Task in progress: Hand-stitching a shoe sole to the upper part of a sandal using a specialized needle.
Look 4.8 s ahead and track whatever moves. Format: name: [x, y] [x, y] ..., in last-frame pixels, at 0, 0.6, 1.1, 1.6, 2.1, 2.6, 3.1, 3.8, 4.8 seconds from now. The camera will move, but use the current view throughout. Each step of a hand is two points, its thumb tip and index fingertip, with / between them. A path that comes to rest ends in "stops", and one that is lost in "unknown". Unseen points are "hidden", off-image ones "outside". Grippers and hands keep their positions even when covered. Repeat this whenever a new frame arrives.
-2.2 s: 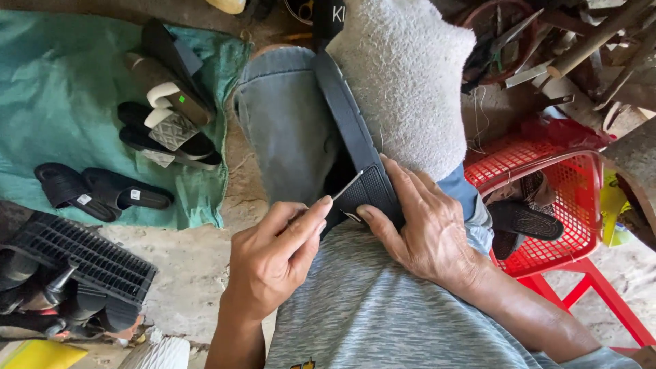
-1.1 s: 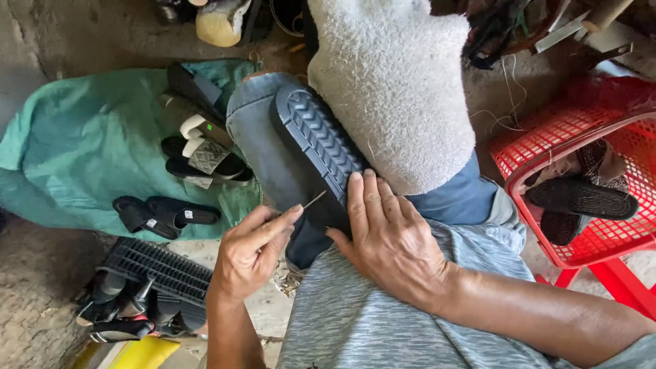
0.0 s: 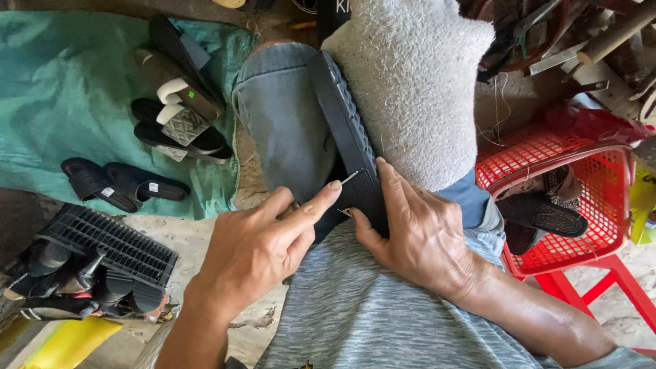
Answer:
black slide sandal with ribbed strap: [351, 151] [359, 143] [361, 149] [342, 174] [341, 202] [353, 198] [365, 175] [361, 192] [360, 192]
wooden-handled stitching awl: [343, 181] [358, 169] [317, 181] [310, 184] [306, 219] [327, 200] [346, 181] [321, 186] [320, 187]
left hand: [305, 213]/[337, 185] [319, 194]/[351, 172] [332, 184]/[363, 165] [295, 187]/[309, 179] [293, 222]/[302, 217] [323, 214]/[322, 206] [330, 189]/[338, 187] [319, 201]/[320, 190] [317, 201]/[319, 190]
right hand: [354, 210]/[382, 158] [354, 205]/[385, 156] [357, 203]/[387, 153] [329, 262]/[348, 193] [342, 280]/[380, 184] [356, 246]/[373, 186] [351, 237]/[381, 179] [523, 171]/[517, 163] [521, 192]/[520, 196]

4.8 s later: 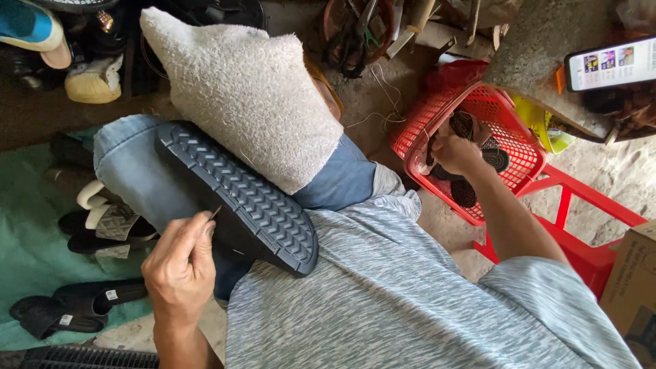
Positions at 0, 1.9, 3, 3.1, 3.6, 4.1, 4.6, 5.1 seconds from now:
black slide sandal with ribbed strap: [239, 201] [173, 229] stops
wooden-handled stitching awl: [214, 214] [176, 247] stops
thin dark sewing thread: hidden hidden [244, 166] [250, 162] [201, 234] [232, 192] [209, 154] [230, 218]
left hand: [209, 227]/[209, 217] [24, 317]/[30, 304] [115, 271]/[107, 260] [122, 261]/[115, 250] [195, 238]/[184, 239] [155, 234]/[155, 228] [193, 234]/[183, 234] [157, 218]/[154, 220]
right hand: [432, 148]/[435, 153] [443, 7]/outside [370, 78]/[374, 82] [373, 75]/[386, 97] [223, 245]/[188, 214] [256, 189]/[245, 185] [250, 194]/[216, 161] [259, 220]/[243, 214]

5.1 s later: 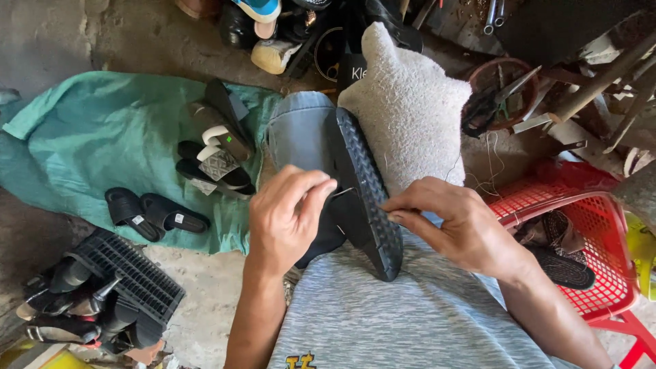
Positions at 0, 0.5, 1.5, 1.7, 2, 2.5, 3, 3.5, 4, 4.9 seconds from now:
black slide sandal with ribbed strap: [366, 195] [366, 195] [356, 177] [353, 175] [358, 174] [363, 189] [366, 189] [369, 194] stops
wooden-handled stitching awl: [341, 193] [345, 192] [337, 195] [331, 197] [260, 218] [326, 199] hidden hidden hidden hidden
thin dark sewing thread: [379, 208] [377, 185] hidden hidden hidden [405, 226] [342, 226] [368, 245] [335, 229] [370, 247]
left hand: [332, 183]/[328, 183] [340, 190]/[332, 182] [348, 203]/[327, 206] [344, 204]/[315, 209] [297, 222]/[265, 214] [325, 193]/[324, 174] [327, 268]/[332, 268] [367, 286]/[370, 278] [308, 278]/[315, 274] [365, 300]/[366, 288]
right hand: [398, 221]/[384, 210] [387, 195]/[378, 179] [385, 198]/[351, 185] [378, 197]/[346, 187] [376, 199]/[348, 180] [406, 237]/[410, 238] [380, 279]/[385, 201] [390, 292]/[391, 199] [396, 289]/[391, 199] [405, 278]/[409, 229]

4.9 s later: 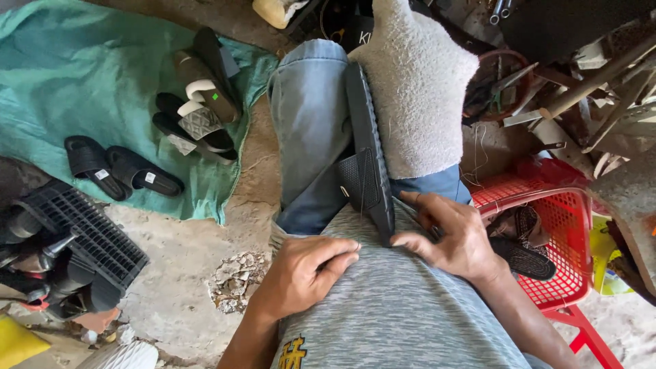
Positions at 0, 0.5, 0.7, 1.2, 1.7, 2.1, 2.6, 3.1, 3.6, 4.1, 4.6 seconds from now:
black slide sandal with ribbed strap: [369, 158] [368, 159] [367, 155] [372, 150] [379, 138] [378, 131] [377, 129] [368, 129] [368, 130] [363, 124] [356, 148]
wooden-handled stitching awl: hidden hidden hidden hidden [362, 162] [368, 150] [364, 150] [367, 152] [376, 149] [319, 136] [315, 150]
thin dark sewing thread: [362, 210] [350, 223] [354, 211] [343, 125] stops
left hand: [356, 258]/[357, 247] [335, 295]/[335, 281] [348, 284]/[346, 285] [283, 206]/[277, 188] [333, 183]/[356, 162] [335, 168]/[363, 149] [328, 170]/[361, 149] [324, 165]/[364, 150] [338, 164]/[374, 149] [325, 143]/[354, 142] [312, 151]/[329, 144]
right hand: [395, 242]/[404, 194] [401, 210]/[405, 175] [366, 211]/[389, 152] [383, 206]/[392, 162] [389, 206]/[400, 161] [389, 204]/[401, 157] [369, 193]/[398, 145] [362, 191]/[391, 149] [364, 190]/[390, 151] [346, 195]/[378, 148] [516, 153]/[524, 151]

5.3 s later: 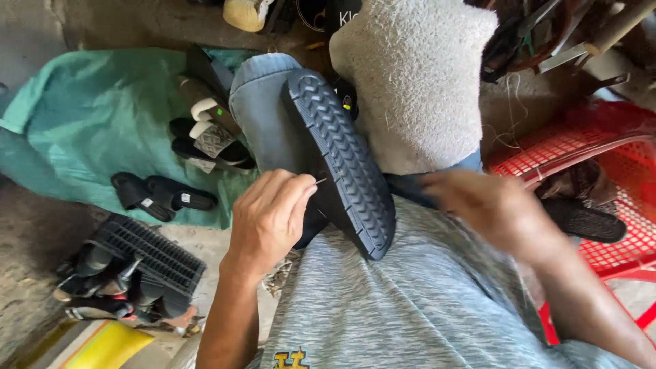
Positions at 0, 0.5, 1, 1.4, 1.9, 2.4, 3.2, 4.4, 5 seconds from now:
black slide sandal with ribbed strap: [342, 166] [359, 163] [359, 161] [355, 161] [356, 158] [363, 159] [359, 156] [357, 156] [352, 154]
wooden-handled stitching awl: [319, 181] [340, 169] [344, 169] [334, 173] [308, 180] [265, 207] [320, 162] [335, 179] [335, 156]
thin dark sewing thread: hidden hidden [381, 166] [355, 174] [328, 183] [303, 181] [348, 160] [349, 179] [340, 167]
left hand: [311, 185]/[310, 187] [338, 169]/[322, 183] [339, 177]/[334, 181] [342, 183]/[328, 178] [343, 193]/[293, 186] [297, 216]/[253, 218] [317, 167]/[328, 147] [330, 174]/[311, 196] [336, 162]/[337, 162]
right hand: [436, 193]/[425, 178] [387, 176]/[383, 160] [381, 173]/[369, 165] [384, 180]/[359, 163] [393, 179]/[344, 165] [415, 187]/[387, 165] [413, 227]/[417, 218] [364, 216]/[386, 194] [367, 214]/[387, 188]

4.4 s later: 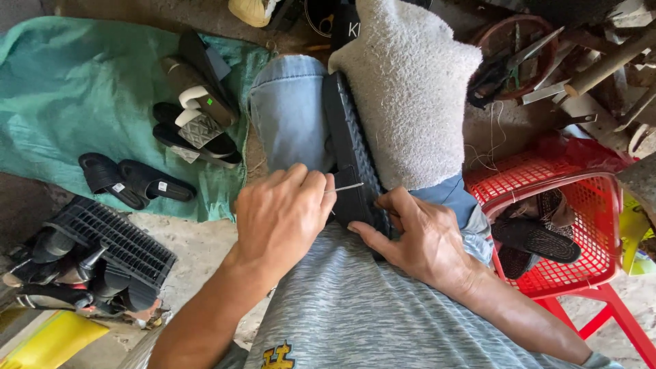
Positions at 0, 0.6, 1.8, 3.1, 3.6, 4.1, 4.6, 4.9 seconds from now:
wooden-handled stitching awl: [336, 190] [337, 166] [262, 294] [336, 200] [352, 189] [350, 187] [355, 182] [362, 179]
thin dark sewing thread: [345, 189] [337, 176] [329, 250] [325, 147] stops
left hand: [332, 184]/[310, 204] [338, 173]/[338, 172] [295, 305]/[304, 302] [302, 222]/[327, 200] [317, 212]/[344, 190] [313, 223]/[343, 189] [316, 204]/[348, 184] [325, 196]/[357, 179]
right hand: [359, 227]/[381, 207] [363, 226]/[383, 202] [417, 212]/[410, 209] [360, 231]/[379, 181] [372, 231]/[387, 181] [357, 230]/[381, 179] [354, 224]/[379, 179] [354, 222]/[380, 177]

